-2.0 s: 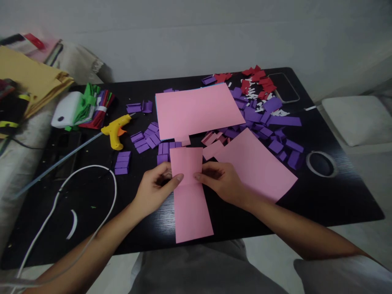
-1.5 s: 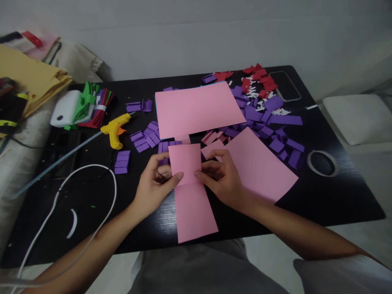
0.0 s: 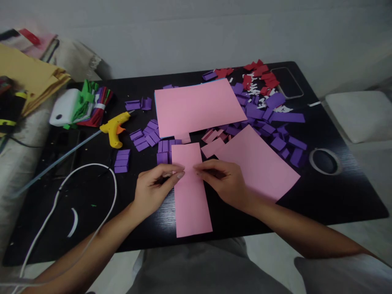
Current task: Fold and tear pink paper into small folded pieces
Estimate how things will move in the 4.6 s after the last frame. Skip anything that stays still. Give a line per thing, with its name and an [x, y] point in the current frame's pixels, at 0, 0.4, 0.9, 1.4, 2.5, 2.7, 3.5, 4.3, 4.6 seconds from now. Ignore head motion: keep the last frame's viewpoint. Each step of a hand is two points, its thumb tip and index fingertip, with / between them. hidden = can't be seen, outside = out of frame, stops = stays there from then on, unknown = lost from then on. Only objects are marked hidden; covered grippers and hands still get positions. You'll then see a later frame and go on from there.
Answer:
folded pink paper strip: [190, 189] [190, 187] [187, 184] [183, 183] [187, 194] [185, 197] [187, 206] [185, 202] [184, 201]
left hand: [181, 173]/[182, 169] [182, 172]/[182, 171] [180, 171]/[179, 163] [177, 171]/[177, 165] [176, 170]/[175, 172] [174, 167]/[173, 168] [184, 178]/[188, 172] [189, 183]/[189, 180] [188, 182]/[188, 182]
right hand: [197, 172]/[194, 168] [197, 172]/[195, 168] [195, 173]/[196, 160] [196, 172]/[196, 163] [196, 172]/[200, 170] [198, 171]/[198, 168] [188, 185]/[189, 179] [191, 177]/[192, 178] [191, 176]/[190, 175]

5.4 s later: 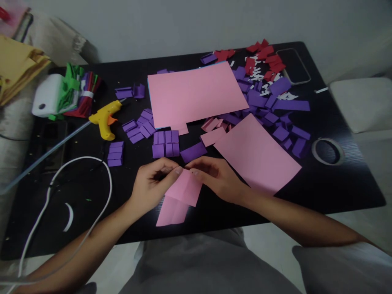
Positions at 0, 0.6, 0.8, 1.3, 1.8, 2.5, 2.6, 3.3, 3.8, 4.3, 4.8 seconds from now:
folded pink paper strip: [179, 197] [181, 197] [182, 195] [185, 195] [185, 194] [184, 199] [185, 201] [183, 198] [188, 196] [189, 207] [188, 197]
left hand: [181, 169]/[180, 174] [186, 172]/[184, 176] [180, 168]/[179, 172] [181, 167]/[182, 173] [179, 167]/[180, 172] [182, 171]/[181, 177] [186, 174]/[185, 180] [181, 171]/[180, 175] [182, 170]/[183, 174] [184, 179]/[185, 182] [175, 169]/[179, 158]
right hand: [188, 173]/[186, 172] [187, 174]/[187, 175] [188, 173]/[187, 167] [189, 173]/[189, 171] [189, 170]/[191, 174] [193, 171]/[196, 172] [191, 174]/[194, 174] [191, 170]/[195, 168] [188, 173]/[193, 174] [188, 182]/[189, 183] [191, 165]/[193, 166]

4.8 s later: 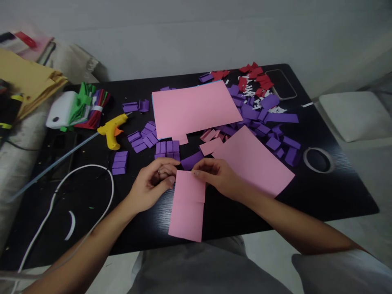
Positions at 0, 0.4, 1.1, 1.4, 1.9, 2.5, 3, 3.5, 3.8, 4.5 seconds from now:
folded pink paper strip: [188, 204] [188, 196] [186, 190] [184, 173] [182, 218] [208, 162] [210, 156] [196, 182] [196, 185] [198, 168]
folded purple paper piece: [192, 160] [192, 160] [192, 160] [192, 160] [192, 160] [177, 161] [164, 161] [187, 170] [189, 170] [186, 179]
left hand: [176, 177]/[180, 166] [176, 176]/[183, 166] [178, 171]/[177, 173] [169, 166]/[166, 165] [180, 196]/[180, 195] [196, 172]/[200, 164] [170, 168]/[168, 152] [187, 177]/[189, 164] [189, 177]/[191, 164] [187, 185]/[187, 172]
right hand: [191, 173]/[193, 174] [197, 165]/[190, 163] [193, 169]/[190, 170] [197, 165]/[188, 167] [196, 207]/[193, 194] [219, 160]/[210, 152] [217, 149]/[212, 142] [191, 179]/[184, 170] [191, 184]/[183, 178] [196, 187]/[192, 187]

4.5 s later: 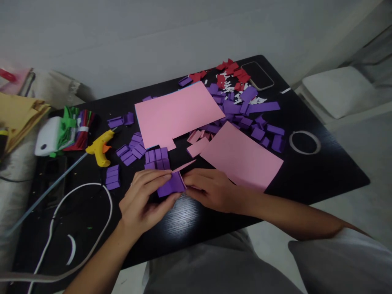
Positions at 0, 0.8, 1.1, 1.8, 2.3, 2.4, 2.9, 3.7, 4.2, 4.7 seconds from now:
folded pink paper strip: [183, 172] [185, 175] [181, 170] [174, 164] [166, 160] [165, 162] [178, 175] [179, 186] [182, 191] [180, 197]
folded purple paper piece: [171, 185] [169, 188] [150, 184] [168, 190] stops
left hand: [177, 190]/[172, 178] [177, 193]/[173, 180] [162, 188]/[156, 174] [160, 179]/[157, 174] [156, 174]/[152, 172] [152, 173]/[149, 171] [162, 180]/[158, 164] [170, 175]/[164, 168] [176, 180]/[174, 174] [169, 179]/[173, 176]
right hand: [183, 191]/[180, 192] [185, 195]/[180, 201] [193, 178]/[190, 182] [188, 174]/[184, 170] [188, 173]/[185, 164] [186, 176]/[186, 172] [183, 182]/[182, 174] [180, 180]/[181, 171] [180, 181]/[182, 174] [186, 173]/[181, 173]

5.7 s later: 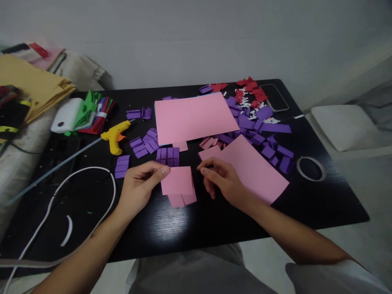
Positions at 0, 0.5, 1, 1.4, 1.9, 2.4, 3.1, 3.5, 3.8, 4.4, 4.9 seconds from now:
folded pink paper strip: [179, 185] [185, 165] [186, 171] [187, 171] [186, 173] [186, 174] [192, 189] [191, 188] [190, 186] [190, 190] [191, 193]
left hand: [169, 168]/[169, 174] [180, 188]/[182, 184] [182, 176]/[173, 167] [183, 176]/[172, 170] [180, 181]/[190, 185] [185, 181]/[184, 178] [174, 177]/[181, 178] [181, 186]/[185, 175] [184, 183]/[184, 175] [184, 184]/[185, 180] [184, 184]/[185, 183]
right hand: [200, 170]/[197, 171] [195, 190]/[195, 176] [194, 181]/[200, 172] [189, 185]/[190, 173] [188, 188]/[200, 173] [191, 181]/[194, 174] [203, 172]/[195, 173] [192, 181]/[193, 171] [192, 182]/[192, 175] [190, 183]/[189, 180] [191, 183]/[190, 182]

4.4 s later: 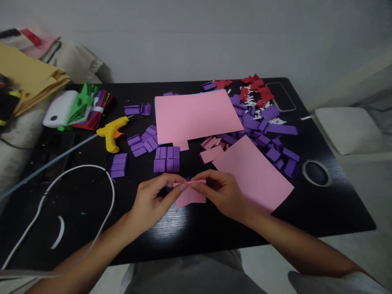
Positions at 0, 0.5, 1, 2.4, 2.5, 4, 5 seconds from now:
folded pink paper strip: [190, 193] [191, 196] [193, 201] [191, 193] [191, 192] [188, 202] [191, 193]
left hand: [184, 186]/[185, 182] [184, 186]/[185, 185] [186, 188]/[187, 191] [179, 181]/[181, 183] [179, 182]/[181, 183] [182, 187]/[184, 191] [175, 179]/[173, 184]
right hand: [190, 186]/[190, 182] [192, 185]/[190, 185] [191, 189]/[192, 189] [198, 179]/[198, 180] [197, 180]/[197, 180] [191, 188]/[193, 189] [196, 177]/[198, 178]

